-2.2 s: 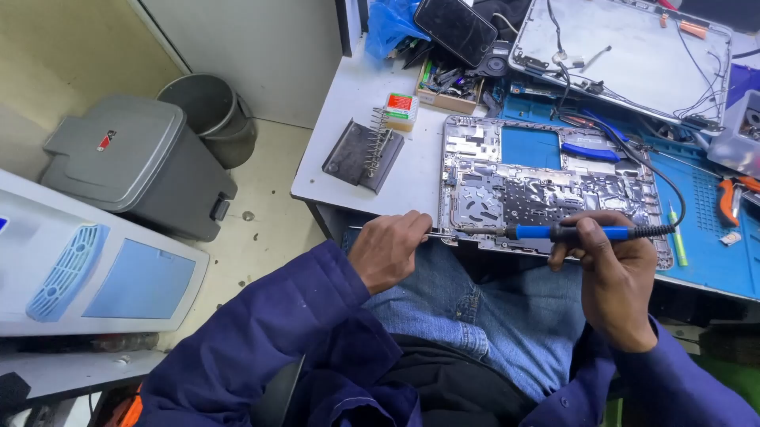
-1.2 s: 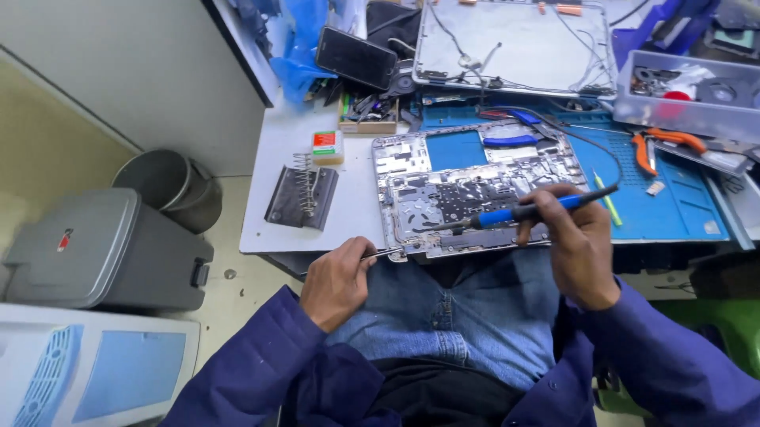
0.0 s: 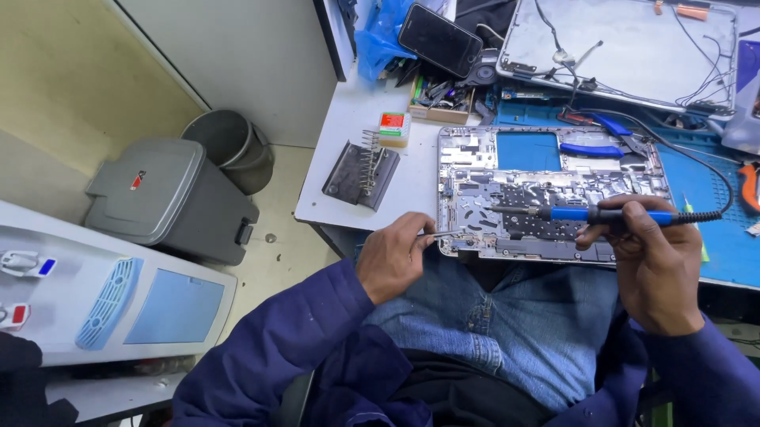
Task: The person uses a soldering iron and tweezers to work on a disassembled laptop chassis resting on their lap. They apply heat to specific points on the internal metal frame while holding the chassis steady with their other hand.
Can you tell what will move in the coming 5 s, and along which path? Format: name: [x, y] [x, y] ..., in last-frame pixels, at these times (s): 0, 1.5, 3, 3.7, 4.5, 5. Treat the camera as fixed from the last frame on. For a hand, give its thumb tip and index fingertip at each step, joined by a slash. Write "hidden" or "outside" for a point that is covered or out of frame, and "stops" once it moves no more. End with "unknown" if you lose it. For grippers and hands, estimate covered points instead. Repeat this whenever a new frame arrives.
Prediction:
blue soldering iron: [594, 215] [580, 213] [580, 228] [594, 227] [600, 209] [580, 228]
metal tweezers: [427, 236] [418, 242] [418, 213] [427, 202] [424, 240] [413, 255]
left hand: [425, 240]/[431, 237] [413, 245]/[417, 248] [413, 211]/[419, 208] [422, 200]/[428, 200] [415, 240]/[426, 239] [409, 259]/[415, 257]
right hand: [626, 205]/[603, 207] [615, 200]/[595, 201] [618, 227]/[593, 222] [636, 224]/[613, 227] [639, 201]/[621, 207] [615, 218]/[594, 220]

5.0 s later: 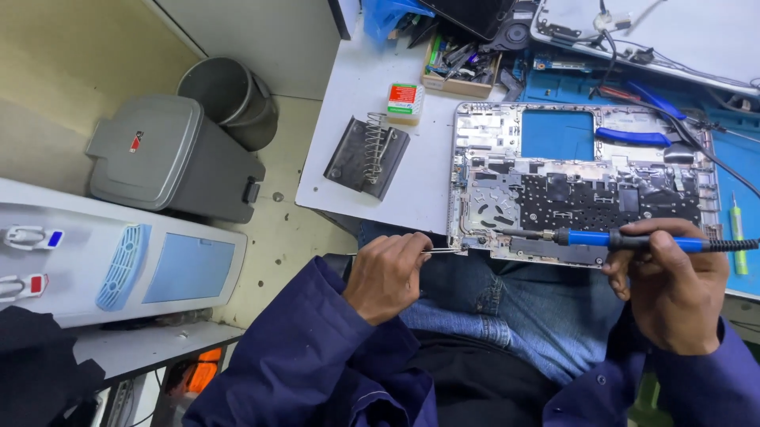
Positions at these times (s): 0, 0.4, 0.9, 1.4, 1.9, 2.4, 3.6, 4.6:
blue soldering iron: [610, 240] [601, 232] [599, 238] [601, 238] [600, 237] [601, 238] [577, 221] [578, 215]
right hand: [653, 235]/[628, 232] [643, 227]/[620, 226] [639, 231]/[615, 230] [640, 231]/[617, 230] [642, 231]/[617, 231] [642, 231]/[619, 231] [613, 207]/[589, 209] [605, 201]/[595, 201]

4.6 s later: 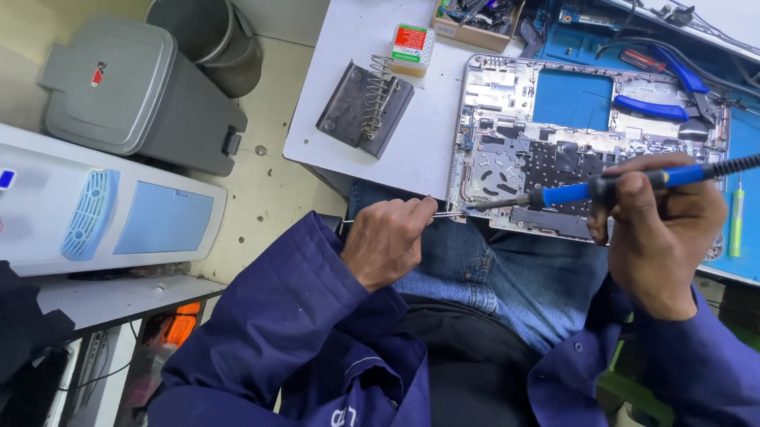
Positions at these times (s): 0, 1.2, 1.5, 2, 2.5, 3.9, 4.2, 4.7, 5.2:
blue soldering iron: [594, 190] [577, 189] [570, 189] [569, 188] [568, 190] [567, 197] stops
right hand: [628, 176]/[613, 175] [593, 168]/[590, 179] [585, 170]/[581, 182] [583, 169]/[579, 182] [574, 174]/[576, 184] [570, 185]/[568, 188] stops

